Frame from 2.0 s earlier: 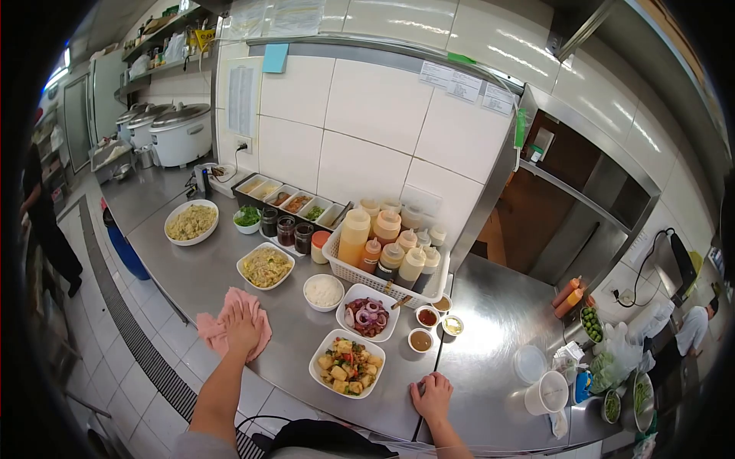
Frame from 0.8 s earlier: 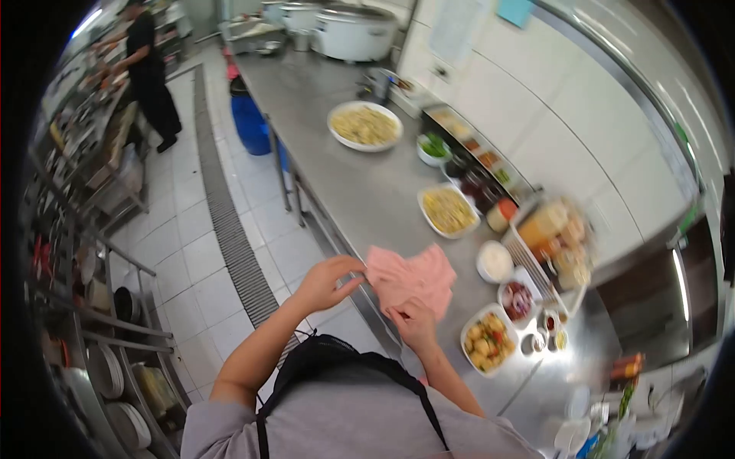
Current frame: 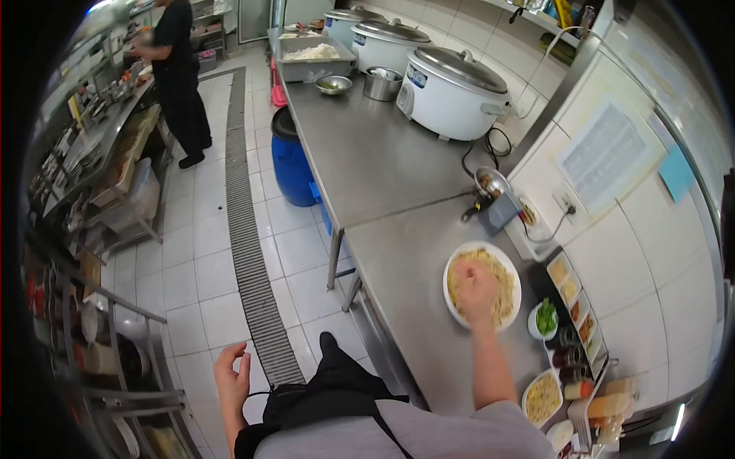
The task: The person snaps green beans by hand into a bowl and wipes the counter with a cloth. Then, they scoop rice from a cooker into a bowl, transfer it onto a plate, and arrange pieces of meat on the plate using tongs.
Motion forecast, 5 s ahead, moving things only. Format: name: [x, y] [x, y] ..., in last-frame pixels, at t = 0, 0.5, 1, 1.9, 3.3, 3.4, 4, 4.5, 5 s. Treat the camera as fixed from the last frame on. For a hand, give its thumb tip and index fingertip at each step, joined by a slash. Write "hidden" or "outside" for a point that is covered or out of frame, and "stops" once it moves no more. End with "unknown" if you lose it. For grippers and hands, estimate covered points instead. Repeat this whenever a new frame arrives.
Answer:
small steel bowl of green beans: [333, 85] [333, 85] [333, 85] [333, 85] [465, 156] [475, 152] [459, 156] stops
left hand: [249, 353]/[246, 345] [299, 223]/[300, 214] [282, 291]/[288, 280] [222, 186]/[223, 184] [234, 238]/[238, 233] [237, 235]/[240, 231] [296, 212]/[299, 209] [350, 251]/[358, 247] [414, 408]/[425, 407]
right hand: [454, 271]/[454, 266] [409, 240]/[409, 234] [362, 346]/[362, 358] [337, 87]/[337, 94] [461, 167]/[459, 164] [469, 161]/[467, 158] [457, 162]/[451, 165] [493, 341]/[496, 337] [480, 453]/[488, 452]

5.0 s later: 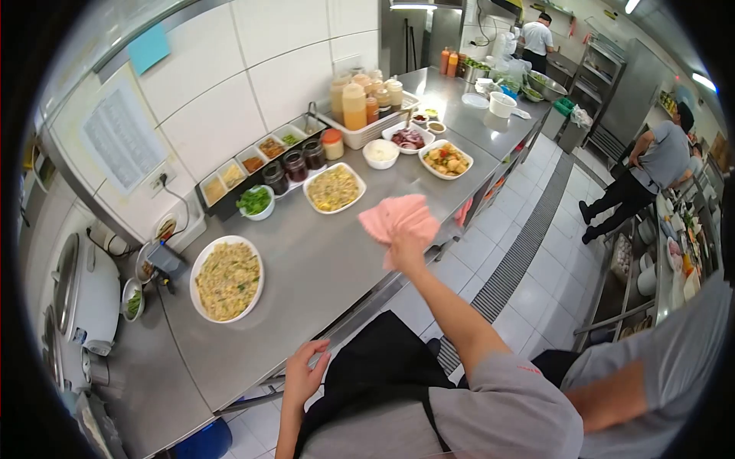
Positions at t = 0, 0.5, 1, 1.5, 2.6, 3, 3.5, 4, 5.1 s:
pink cloth: [399, 221] [492, 251] [533, 195] [496, 145] [486, 129] [484, 125] [483, 125] [484, 124] [502, 124]
left hand: [328, 350]/[326, 339] [488, 218]/[499, 223] [545, 183]/[539, 185] [509, 138]/[502, 127] [493, 116]/[484, 111] [495, 115]/[486, 108] [494, 111]/[486, 107] [496, 110]/[489, 104] [513, 106]/[512, 112]
right hand: [392, 242]/[392, 233] [494, 254]/[490, 228] [558, 199]/[555, 192] [547, 155]/[547, 158] [531, 107]/[530, 108] [520, 116]/[519, 119] [514, 126]/[513, 129] [516, 125]/[514, 127] [515, 117]/[516, 116]

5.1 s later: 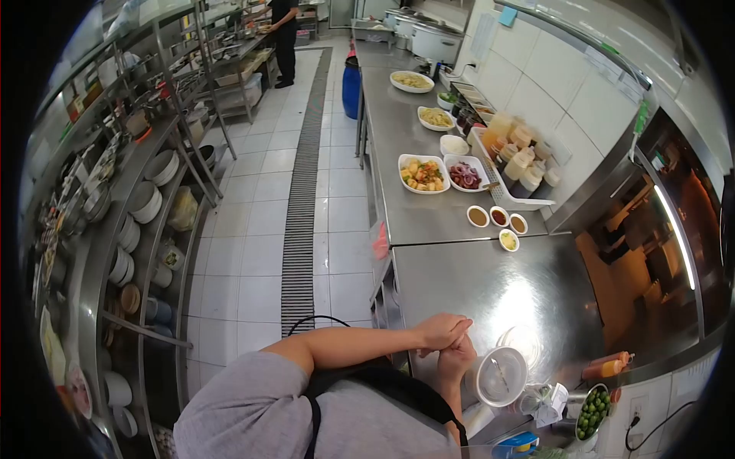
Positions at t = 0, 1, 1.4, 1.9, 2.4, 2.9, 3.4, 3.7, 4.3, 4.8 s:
pink cloth: [455, 341] [441, 270] stops
left hand: [469, 318]/[461, 330] [401, 131]/[404, 128] [415, 155]/[417, 161] [414, 150]/[418, 153] [411, 148]/[414, 155] [411, 149]/[414, 156] [412, 150]/[414, 157] [408, 145]/[411, 153] [371, 118]/[375, 122] [334, 86]/[337, 89]
right hand: [448, 331]/[449, 338] [451, 234]/[458, 233] [453, 233]/[458, 234] [453, 225]/[458, 224] [454, 227]/[457, 227] [455, 226]/[458, 227] [455, 228]/[456, 231] [456, 226]/[457, 229] [368, 113]/[369, 113] [364, 74]/[366, 76]

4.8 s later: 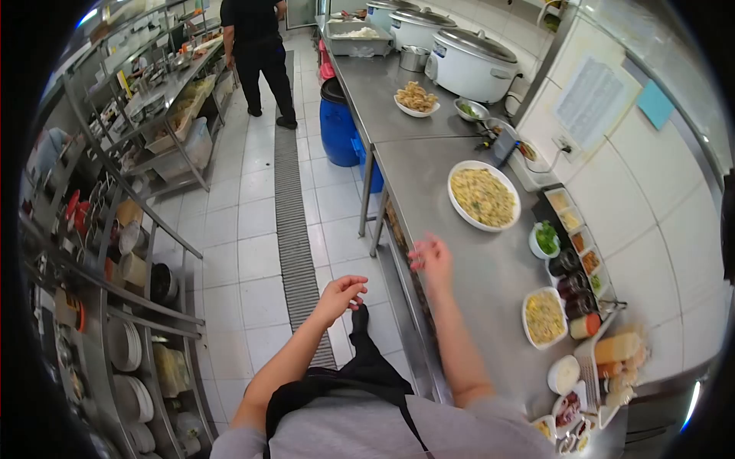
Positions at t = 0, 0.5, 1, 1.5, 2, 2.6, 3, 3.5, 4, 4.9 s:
white dish of fried food: [416, 100] [417, 98] [413, 106] [449, 234] [499, 308] stops
stack of white bowls: hidden hidden hidden [637, 359] [637, 359] [616, 453] [613, 456] outside [533, 381] [433, 98]
left hand: [360, 282]/[366, 278] [289, 205]/[292, 206] [303, 181]/[306, 183] [363, 223]/[371, 225] [431, 302]/[437, 305] [593, 453]/[594, 449] [623, 436]/[612, 439] outside [533, 369]/[526, 324] [425, 80]/[430, 93]
right hand: [423, 239]/[423, 230] [424, 110]/[423, 113] [425, 121]/[420, 122] [466, 268]/[460, 261] [504, 346]/[497, 341] [624, 454]/outside outside/[608, 455] outside [534, 409]/[549, 369] [444, 97]/[437, 96]

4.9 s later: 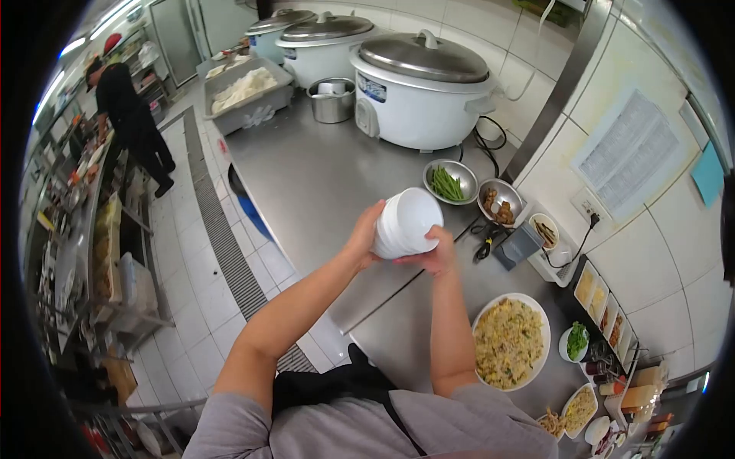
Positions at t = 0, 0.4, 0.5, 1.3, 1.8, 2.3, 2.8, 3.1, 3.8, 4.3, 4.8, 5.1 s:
stack of white bowls: [407, 224] [493, 151] [497, 151] [480, 148] [479, 150] [479, 150] [479, 150] hidden hidden hidden hidden hidden
single white bowl: hidden hidden hidden [506, 130] [228, 172] [157, 151] [185, 98] [191, 96] [199, 89] [230, 53] [231, 59] [230, 60]
white rice paddle: hidden hidden hidden hidden [302, 88] [327, 76] [330, 13] [318, 5] hidden hidden [347, 21] [347, 28]
steel rice cooker lid: [326, 28] [326, 28] [326, 28] [326, 28] [326, 28] [326, 28] [326, 28] [322, 32] [395, 30] [395, 44] stops
left hand: [385, 201]/[396, 209] [480, 119]/[491, 129] [482, 120]/[495, 132] [442, 125]/[452, 136] [206, 164]/[237, 152] [145, 149]/[166, 138] [174, 96]/[194, 85] [179, 95]/[198, 84] [192, 86]/[209, 80] [216, 51]/[233, 46] [216, 58]/[235, 52] [215, 59]/[234, 53]
right hand: [430, 231]/[411, 216] [500, 156]/[498, 147] [504, 153]/[499, 147] [519, 131]/[525, 139] [307, 82]/[316, 88] [329, 76]/[333, 81] [326, 25]/[335, 23] [322, 11]/[327, 10] [394, 3]/[400, 2] [392, 15]/[402, 13] [352, 19]/[355, 19] [348, 25]/[349, 26]

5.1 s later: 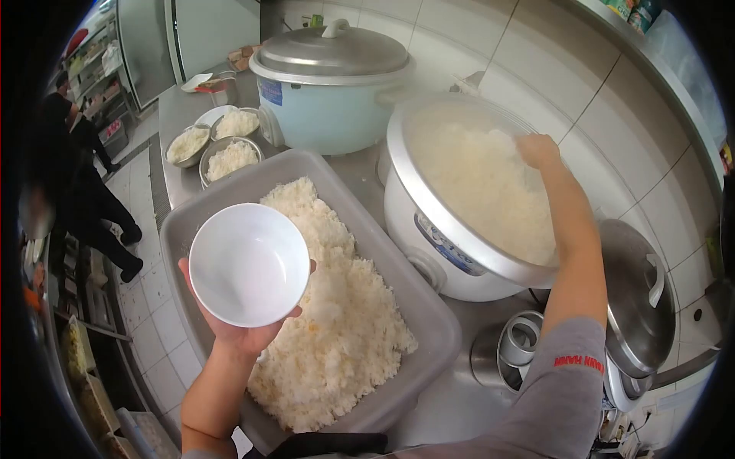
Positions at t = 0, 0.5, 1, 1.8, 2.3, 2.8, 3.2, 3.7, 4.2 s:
single white bowl: [249, 265] [252, 252] [281, 247] [512, 150] [478, 117] [446, 113] [444, 112] [437, 121] [497, 146]
white rice paddle: [516, 145] [486, 168] [495, 225] [556, 148] [526, 150] [512, 184] [497, 227] [524, 209] [533, 158]
left hand: [184, 255]/[255, 219] [189, 247]/[256, 212] [220, 232]/[288, 205] [476, 114]/[482, 127] [443, 79]/[464, 97] [401, 73]/[436, 91] [390, 71]/[430, 89] [408, 80]/[434, 91] [458, 114]/[474, 125]
right hand: [523, 143]/[519, 140] [496, 172]/[487, 161] [503, 223]/[490, 210] [583, 158]/[573, 141] [546, 156]/[539, 144] [517, 190]/[511, 180] [500, 230]/[491, 209] [537, 211]/[525, 200] [552, 174]/[540, 140]

